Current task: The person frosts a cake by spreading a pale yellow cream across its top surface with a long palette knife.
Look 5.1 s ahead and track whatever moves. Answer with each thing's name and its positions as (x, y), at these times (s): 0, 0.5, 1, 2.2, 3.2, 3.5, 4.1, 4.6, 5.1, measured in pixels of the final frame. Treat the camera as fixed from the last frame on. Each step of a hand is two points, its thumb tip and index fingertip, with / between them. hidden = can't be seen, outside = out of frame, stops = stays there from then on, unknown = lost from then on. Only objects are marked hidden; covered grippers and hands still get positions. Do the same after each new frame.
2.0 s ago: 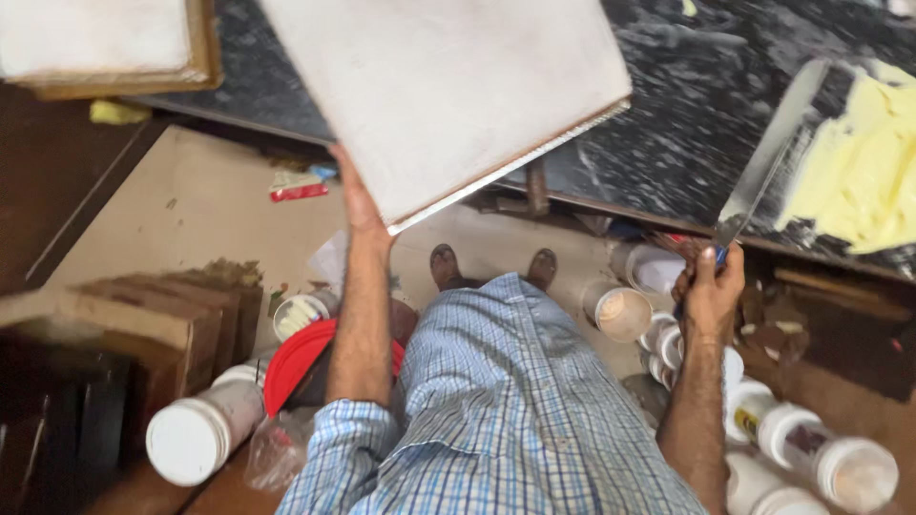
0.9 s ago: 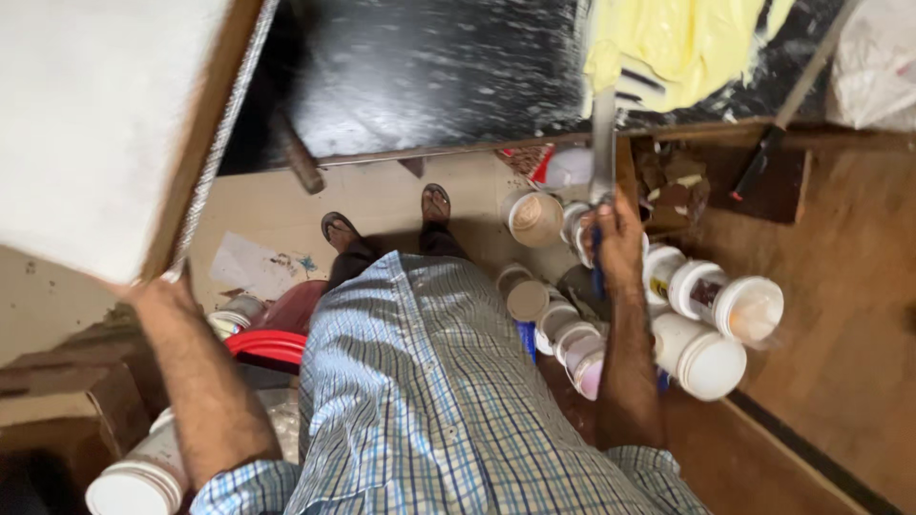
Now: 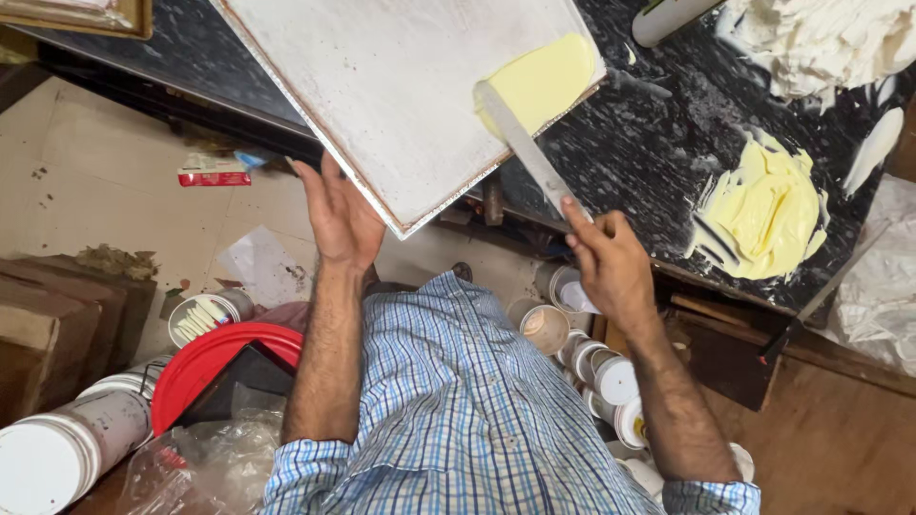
square cake on a silver board: (412, 72) (414, 76) (407, 66) (439, 91) (449, 91) (424, 67) (412, 63) (449, 82) (451, 87)
long palette knife with blue handle: (537, 162) (508, 188) (691, 259) (494, 186) (720, 179) (735, 276) (687, 261) (631, 156) (544, 154)
left hand: (294, 170)/(345, 130) (294, 172)/(348, 127) (278, 161)/(303, 95) (308, 181)/(360, 145) (313, 224)/(367, 171) (316, 232)/(342, 169) (307, 219)/(347, 188) (345, 215)/(396, 182) (350, 215)/(398, 180)
right hand: (579, 235)/(575, 198) (560, 261)/(547, 225) (667, 302)/(684, 289) (557, 249)/(544, 216) (696, 249)/(715, 222) (700, 308)/(717, 295) (679, 291)/(678, 274) (660, 230)/(666, 199) (587, 220)/(580, 186)

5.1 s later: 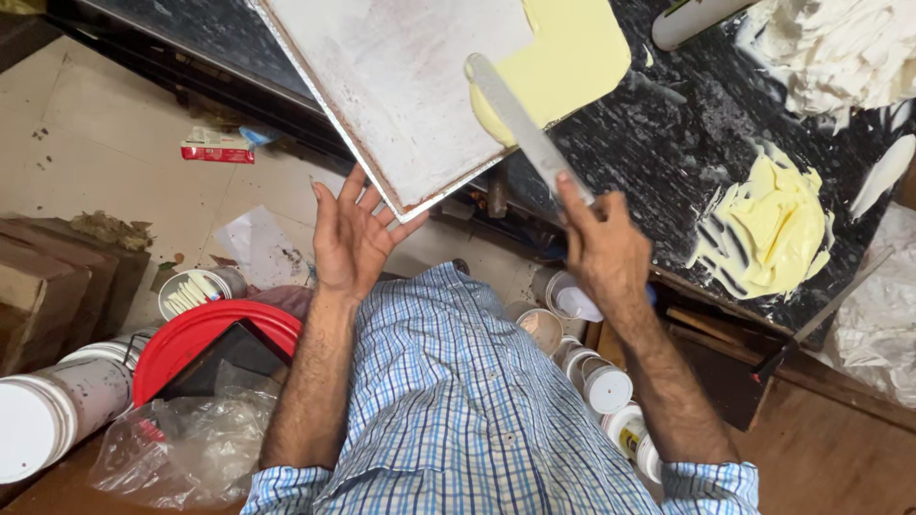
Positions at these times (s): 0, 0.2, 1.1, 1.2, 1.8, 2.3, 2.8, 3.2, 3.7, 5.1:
square cake on a silver board: (437, 57) (432, 54) (410, 40) (412, 36) (420, 51) (437, 51) (439, 57) (428, 69) (383, 63) (462, 80)
long palette knife with blue handle: (532, 140) (620, 99) (707, 234) (720, 250) (666, 202) (599, 127) (582, 127) (625, 146) (676, 295) (491, 177)
right hand: (572, 214)/(567, 177) (624, 183)/(632, 147) (683, 278)/(703, 260) (685, 293)/(701, 280) (670, 255)/(655, 230) (621, 203)/(626, 165) (598, 209)/(605, 171) (625, 225)/(626, 190) (658, 341)/(677, 327) (545, 252)/(533, 216)

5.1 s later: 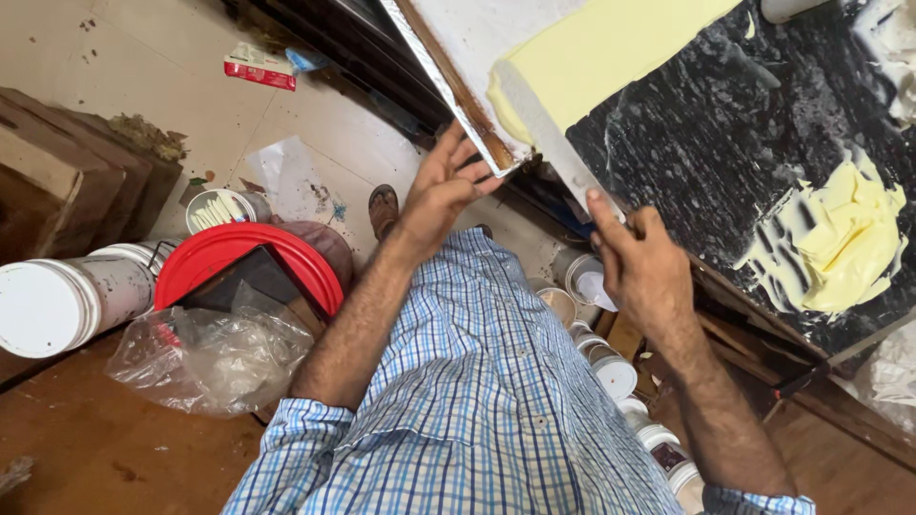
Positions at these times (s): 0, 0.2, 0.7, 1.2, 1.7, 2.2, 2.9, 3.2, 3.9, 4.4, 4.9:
square cake on a silver board: (544, 31) (537, 34) outside outside outside outside outside (521, 1) (529, 51) outside outside
long palette knife with blue handle: (555, 147) (604, 155) (704, 141) (759, 168) (717, 295) (684, 276) (667, 102) (634, 123) (530, 163) (779, 233) (717, 249)
left hand: (478, 189)/(471, 112) (498, 203)/(485, 124) (441, 194)/(434, 124) (444, 214)/(435, 146) (415, 203)/(415, 142) (373, 189)/(359, 121) (432, 199)/(437, 131) (437, 207)/(446, 134) (453, 205)/(457, 129) (391, 189)/(391, 119) (377, 184)/(378, 124)
right hand: (598, 238)/(595, 196) (635, 229)/(633, 190) (680, 233)/(704, 195) (707, 247)/(733, 216) (693, 339)/(711, 328) (680, 305)/(680, 287) (661, 199)/(675, 157) (645, 207)/(648, 168) (574, 251)/(565, 212) (740, 280)/(774, 262) (692, 286)/(710, 268)

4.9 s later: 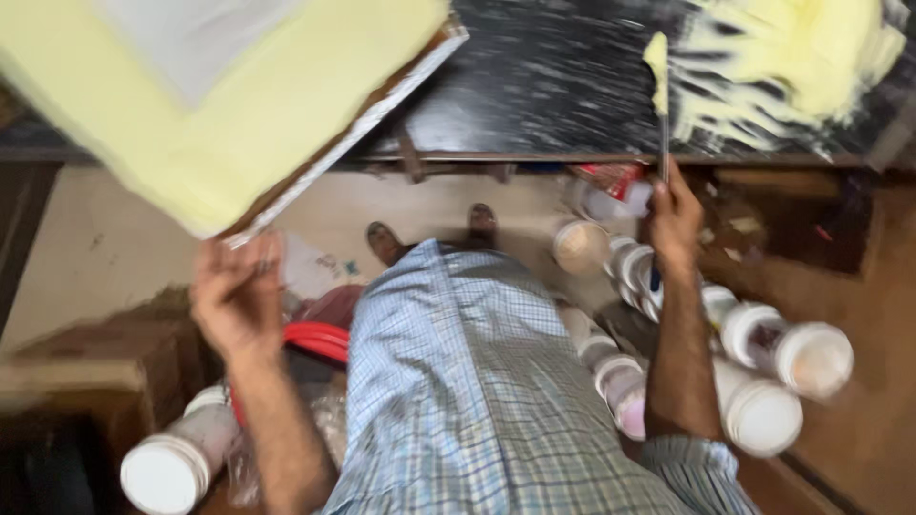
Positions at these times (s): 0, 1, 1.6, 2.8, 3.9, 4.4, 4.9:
square cake on a silver board: (208, 57) (313, 93) (294, 52) (294, 49) (249, 45) (215, 46) (272, 48)
long palette knife with blue handle: (664, 132) (384, 148) (544, 35) (513, 54) (707, 109) (668, 115) (520, 81)
left hand: (239, 273)/(216, 220) (353, 256)/(321, 194) (232, 235)/(248, 192) (176, 244)/(241, 188) (285, 265)/(262, 197) (287, 270)/(265, 206) (264, 275)/(241, 214)
right hand: (657, 185)/(669, 155) (464, 220)/(432, 181) (582, 136)/(576, 93) (565, 153)/(556, 108) (696, 169)/(714, 142) (669, 162)/(677, 137) (551, 173)/(547, 131)

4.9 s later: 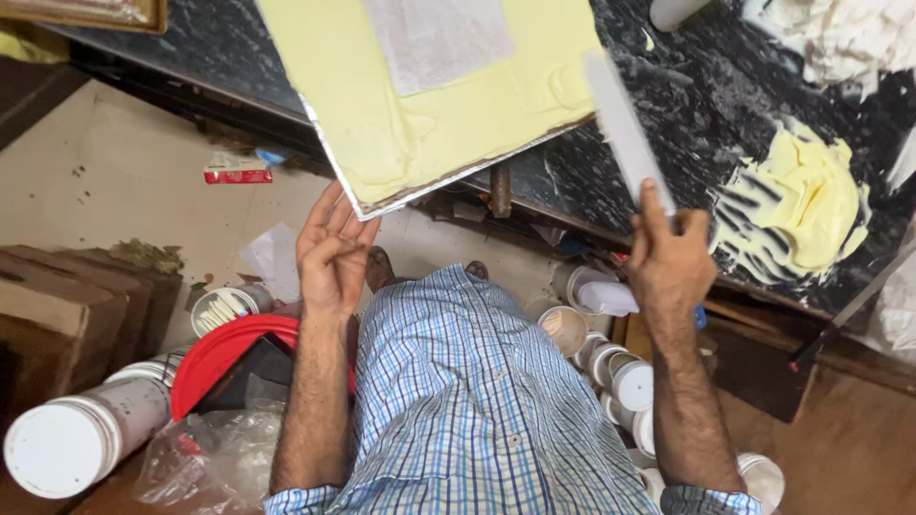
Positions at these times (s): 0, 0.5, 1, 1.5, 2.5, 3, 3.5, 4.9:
square cake on a silver board: (437, 50) (458, 77) (447, 58) (455, 40) (340, 36) (374, 30) (409, 36) (453, 30)
long palette knife with blue handle: (630, 143) (503, 170) (662, 151) (486, 204) (751, 264) (676, 240) (635, 214) (607, 16)
left hand: (349, 241)/(342, 179) (413, 252)/(392, 187) (393, 234)/(386, 180) (411, 253)/(406, 196) (355, 232)/(352, 203) (302, 211)/(333, 190) (311, 191)/(359, 171) (413, 224)/(416, 175)
right hand: (631, 225)/(640, 189) (549, 250)/(547, 210) (657, 236)/(674, 198) (554, 271)/(548, 228) (723, 315)/(734, 297) (673, 287)/(666, 265) (634, 265)/(641, 246) (626, 108)/(619, 66)

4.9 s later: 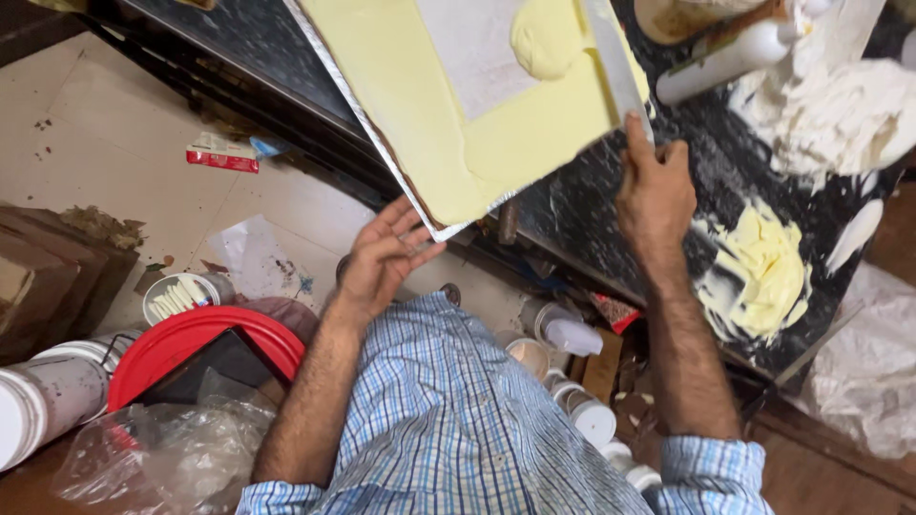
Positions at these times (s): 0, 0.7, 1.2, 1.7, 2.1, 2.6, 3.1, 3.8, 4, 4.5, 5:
square cake on a silver board: (479, 64) (483, 79) (486, 89) (437, 78) (418, 57) (450, 85) (468, 87) (489, 100) (492, 93) stops
long palette knife with blue handle: (621, 79) (632, 128) (619, 161) (726, 288) (696, 282) (700, 243) (631, 125) (625, 156) (593, 157) (645, 174) (632, 116)
left hand: (414, 241)/(423, 194) (385, 218)/(402, 181) (450, 262)/(465, 209) (361, 235)/(371, 183) (361, 230)/(345, 168) (338, 234)/(329, 173) (396, 252)/(399, 197) (419, 243)/(427, 208) (372, 235)/(377, 179) (384, 222)/(411, 193) (339, 194)/(394, 178)
right hand: (627, 162)/(626, 124) (635, 212)/(641, 177) (627, 250)/(618, 205) (693, 324)/(714, 310) (677, 319)/(689, 306) (683, 294)/(687, 270) (627, 211)/(634, 173) (631, 241)/(629, 205) (621, 237)/(625, 203) (645, 267)/(645, 225) (641, 192)/(651, 159)

